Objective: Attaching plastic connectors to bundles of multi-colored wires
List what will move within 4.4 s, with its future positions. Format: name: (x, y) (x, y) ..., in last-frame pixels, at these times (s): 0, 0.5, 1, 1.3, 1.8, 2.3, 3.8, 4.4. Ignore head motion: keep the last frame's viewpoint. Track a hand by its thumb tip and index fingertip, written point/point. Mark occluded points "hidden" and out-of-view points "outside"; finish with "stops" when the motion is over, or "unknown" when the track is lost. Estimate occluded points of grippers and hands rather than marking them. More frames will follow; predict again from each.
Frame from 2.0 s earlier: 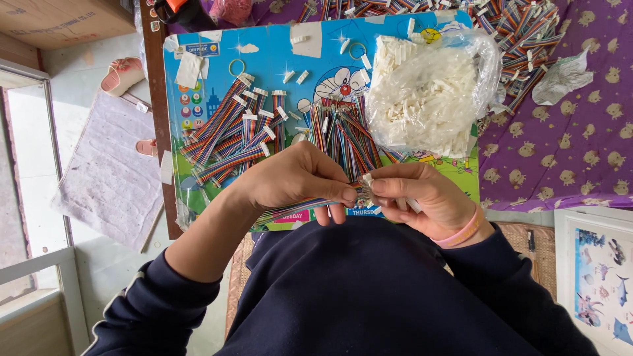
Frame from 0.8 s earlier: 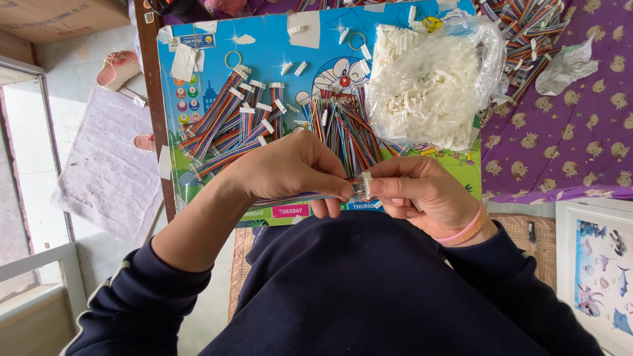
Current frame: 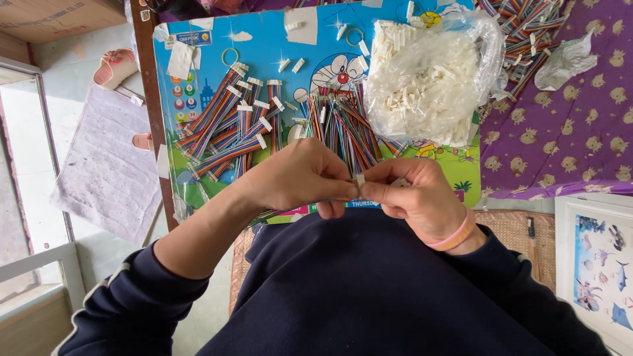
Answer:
multi-colored wire bundle: (297, 201) (299, 196) (314, 173) (310, 178) (315, 186) (317, 192) (230, 147) (230, 147)
white plastic connector: (359, 183) (358, 180) (364, 166) (355, 168) (363, 174) (363, 180) (256, 116) (256, 116)
multi-colored wire bundle: hidden hidden hidden hidden hidden hidden (371, 125) (368, 91)
handful of white plastic connectors: (401, 183) (400, 182) (402, 171) (393, 173) (406, 199) (407, 204) hidden hidden
left hand: (353, 194)/(349, 205) (344, 192)/(348, 207) (349, 166)/(342, 185) (346, 171)/(339, 185) (338, 169)/(342, 174) (336, 174)/(339, 181) (357, 151)/(360, 156) (365, 159)/(374, 158)
right hand: (361, 189)/(358, 179) (360, 183)/(354, 180) (368, 171)/(365, 162) (359, 172)/(358, 163) (367, 177)/(360, 168) (366, 183)/(360, 173) (364, 168)/(367, 171) (363, 166)/(362, 179)

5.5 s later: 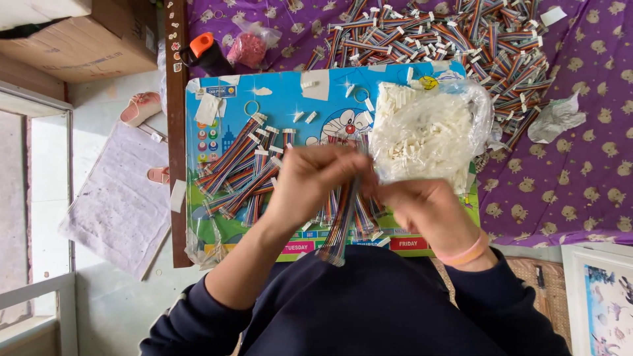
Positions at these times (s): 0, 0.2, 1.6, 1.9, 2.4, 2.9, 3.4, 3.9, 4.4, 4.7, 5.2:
multi-colored wire bundle: (346, 203) (349, 223) (338, 227) (338, 230) (337, 233) (335, 225) (322, 223) (319, 232) (317, 231) (311, 228) (318, 235)
white plastic connector: hidden hidden hidden hidden hidden hidden (380, 187) (374, 210) (372, 218) (367, 211) (376, 221)
handful of white plastic connectors: hidden hidden (416, 227) (414, 226) (409, 225) (407, 220) (405, 217) (401, 214) (394, 216) (395, 215) (402, 225)
left hand: (368, 154)/(371, 168) (389, 188)/(386, 196) (376, 195)/(379, 208) (382, 202)/(380, 211) (377, 200)/(373, 209) (377, 196)/(377, 207) (356, 197)/(359, 207) (365, 224)/(368, 227) (364, 228)/(368, 229) (357, 219)/(363, 220) (366, 230)/(370, 233)
right hand: (380, 198)/(375, 210) (390, 168)/(385, 180) (397, 166)/(387, 205) (386, 167)/(388, 209) (390, 171)/(406, 223) (381, 171)/(379, 210) (385, 189)/(371, 178) (374, 216)/(363, 205) (372, 226)/(364, 214) (368, 226)/(363, 213) (368, 210)/(353, 202)

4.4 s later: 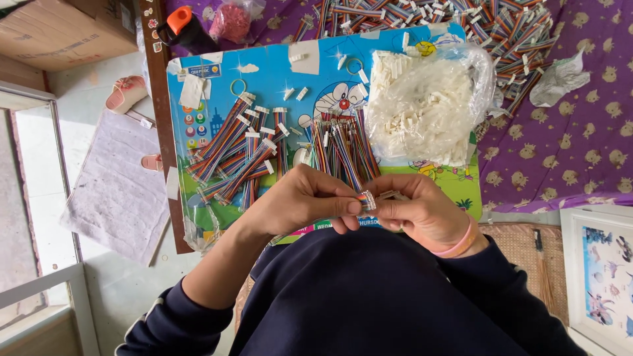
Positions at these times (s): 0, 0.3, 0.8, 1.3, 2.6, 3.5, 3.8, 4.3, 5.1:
multi-colored wire bundle: (313, 218) (306, 216) (314, 224) (306, 226) (308, 225) (305, 211) (315, 199) stops
white plastic connector: (369, 200) (363, 193) (373, 205) (370, 201) (369, 204) (358, 199) (365, 187) (362, 185) (357, 187)
handful of white plastic connectors: (392, 196) (393, 195) (400, 205) (408, 216) (403, 199) (391, 197) (395, 187) (391, 191) (387, 189)
left hand: (360, 212)/(364, 213) (353, 203)/(359, 204) (362, 214)/(367, 217) (354, 216)/(358, 218) (357, 214)/(357, 220) (345, 203)/(349, 217) (354, 190)/(350, 209) (352, 186)/(338, 192) (344, 188)/(335, 197)
right hand: (369, 208)/(361, 196) (366, 208)/(360, 195) (365, 192)/(349, 184) (378, 200)/(364, 188) (375, 203)/(367, 190) (357, 200)/(356, 193) (370, 190)/(366, 182) (365, 187)/(361, 180) (360, 188)/(357, 182)

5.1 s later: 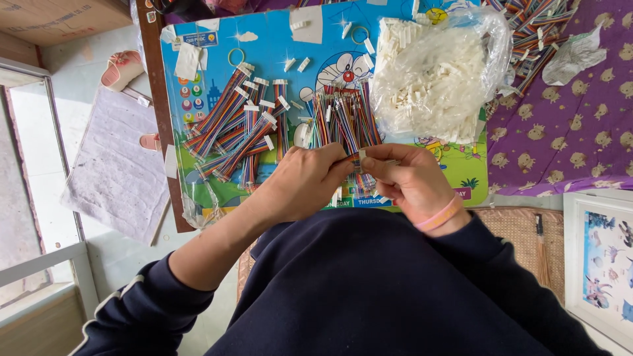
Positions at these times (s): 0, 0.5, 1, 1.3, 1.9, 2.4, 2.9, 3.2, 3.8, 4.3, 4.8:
multi-colored wire bundle: (313, 174) (253, 135) stops
white plastic connector: (361, 158) (272, 103) stops
multi-colored wire bundle: hidden (353, 150) (364, 122) (367, 90) (334, 133) (344, 189) (337, 181) (346, 182) (316, 191) (305, 191) (303, 189)
white plastic connector: hidden hidden hidden hidden hidden hidden (394, 126) (384, 138) (379, 161) (375, 173) (372, 175)
handful of white plastic connectors: (392, 163) hidden hidden hidden hidden hidden (409, 152) hidden hidden hidden hidden
left hand: (347, 162)/(337, 171) (316, 138)/(318, 140) (376, 165)/(369, 189) (370, 158)/(376, 141) (306, 69)/(321, 68) (386, 155)/(384, 172) (361, 142)/(368, 158) (380, 146)/(380, 161) (367, 178)/(374, 178) (359, 191)/(358, 195) (360, 192)/(358, 198)
right hand: (364, 162)/(360, 157) (364, 171)/(371, 183) (380, 168)/(373, 173) (376, 164)/(372, 176) (363, 187)/(368, 200) (388, 132)/(381, 149) (394, 145)/(386, 104) (386, 140)/(374, 131) (373, 163)/(360, 152) (385, 174)/(370, 158) (383, 179)/(370, 164)

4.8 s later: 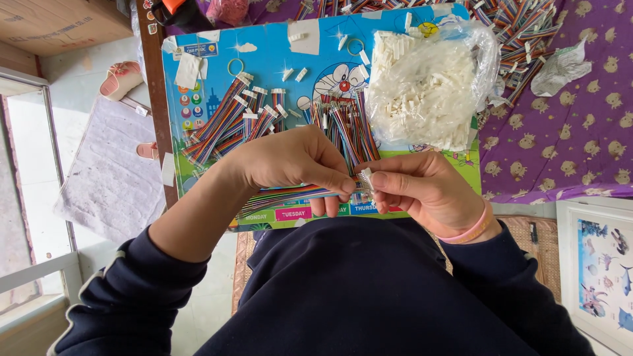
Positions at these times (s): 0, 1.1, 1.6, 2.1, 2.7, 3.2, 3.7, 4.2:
multi-colored wire bundle: (300, 192) (296, 205) (303, 191) (305, 193) (311, 188) (311, 188) (310, 187) (310, 181)
white plastic connector: (367, 179) (356, 188) (363, 179) (365, 182) (366, 178) (366, 177) (362, 178) (357, 169)
handful of white plastic connectors: hidden (393, 187) (396, 177) (398, 177) hidden hidden (392, 176) (387, 173)
left hand: (355, 194)/(352, 200) (344, 192)/(346, 208) (351, 171)/(354, 182) (341, 158)/(343, 179) (344, 155)/(342, 173) (347, 160)/(341, 174) (344, 162)/(341, 178) (344, 176)/(330, 193)
right hand: (377, 182)/(364, 168) (357, 192)/(354, 186) (363, 179)/(361, 176) (366, 181)/(361, 176) (371, 179)/(365, 175) (372, 177)/(363, 172) (362, 180)/(360, 173) (359, 175)/(360, 167)

